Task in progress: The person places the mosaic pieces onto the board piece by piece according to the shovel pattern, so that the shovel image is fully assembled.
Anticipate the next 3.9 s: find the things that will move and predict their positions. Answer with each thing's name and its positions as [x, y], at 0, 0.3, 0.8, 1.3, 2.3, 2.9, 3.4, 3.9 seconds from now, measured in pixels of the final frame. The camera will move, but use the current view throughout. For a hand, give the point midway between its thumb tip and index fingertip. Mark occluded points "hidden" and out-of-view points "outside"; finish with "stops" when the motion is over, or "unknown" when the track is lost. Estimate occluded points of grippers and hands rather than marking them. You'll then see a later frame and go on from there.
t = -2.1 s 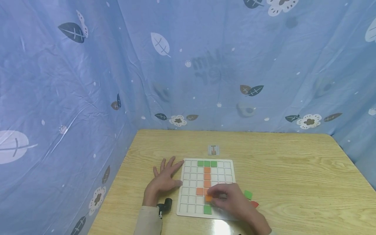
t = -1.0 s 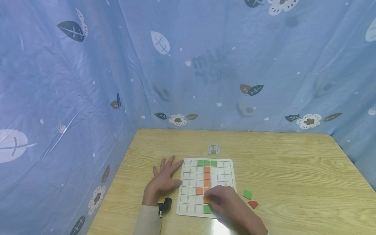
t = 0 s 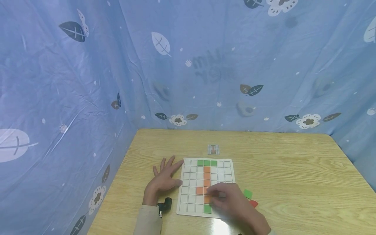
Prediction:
right hand: [210, 199] [220, 189] [236, 183] [247, 186] [252, 192] stops

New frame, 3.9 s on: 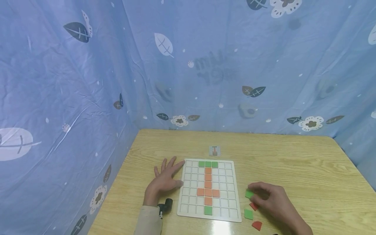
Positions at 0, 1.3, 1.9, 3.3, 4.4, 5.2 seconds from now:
green square tile: [250, 195] [249, 192] [245, 189] [219, 187] [203, 199] [200, 201]
right hand: [251, 195] [252, 194] [247, 191] [221, 189] [204, 201] [202, 203]

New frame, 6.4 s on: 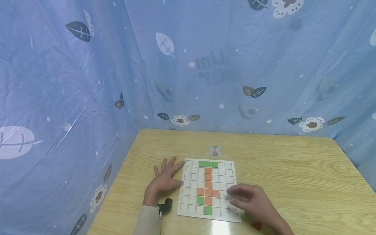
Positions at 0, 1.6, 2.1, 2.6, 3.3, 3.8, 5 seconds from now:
green square tile: [248, 215] [248, 215] [249, 214] [248, 213] [248, 212] [246, 209] [225, 199]
right hand: [230, 199] [255, 214] [250, 213] [250, 214] [250, 216] [248, 212] [229, 201]

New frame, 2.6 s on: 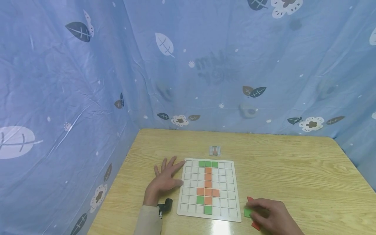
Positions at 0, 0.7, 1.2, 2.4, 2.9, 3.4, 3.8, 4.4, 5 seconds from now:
green square tile: [248, 212] [248, 212] [246, 209] [225, 198] [218, 198] [216, 201] stops
right hand: [249, 213] [250, 216] [247, 211] [229, 201] [221, 201] [219, 203] [218, 204] [218, 205] [225, 200]

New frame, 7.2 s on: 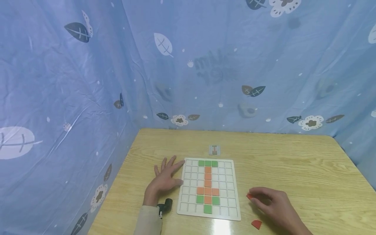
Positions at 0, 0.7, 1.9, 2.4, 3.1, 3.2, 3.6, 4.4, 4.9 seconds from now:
red quarter-circle tile: [250, 196] [250, 198] [246, 196] [242, 196] [243, 197] [243, 197] [243, 196] [235, 193] [223, 190]
right hand: [251, 199] [253, 201] [250, 201] [243, 198] [242, 198] [242, 198] [243, 198] [238, 196] [227, 193]

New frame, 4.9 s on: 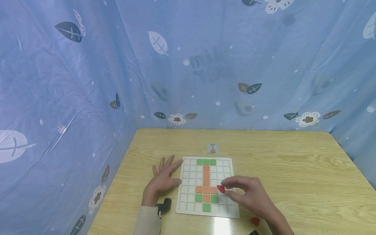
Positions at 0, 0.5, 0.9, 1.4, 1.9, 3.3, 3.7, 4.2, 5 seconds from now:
red quarter-circle tile: [222, 189] [206, 198] [200, 205] [199, 207] hidden [199, 207] stops
red quarter-circle tile: [255, 221] [255, 221] [255, 221] [255, 221] [255, 221] [255, 221] [255, 221] [255, 220] [251, 210]
right hand: [225, 191] [210, 200] [201, 209] [199, 211] [196, 210] [244, 203] [254, 216] [254, 224] [249, 212]

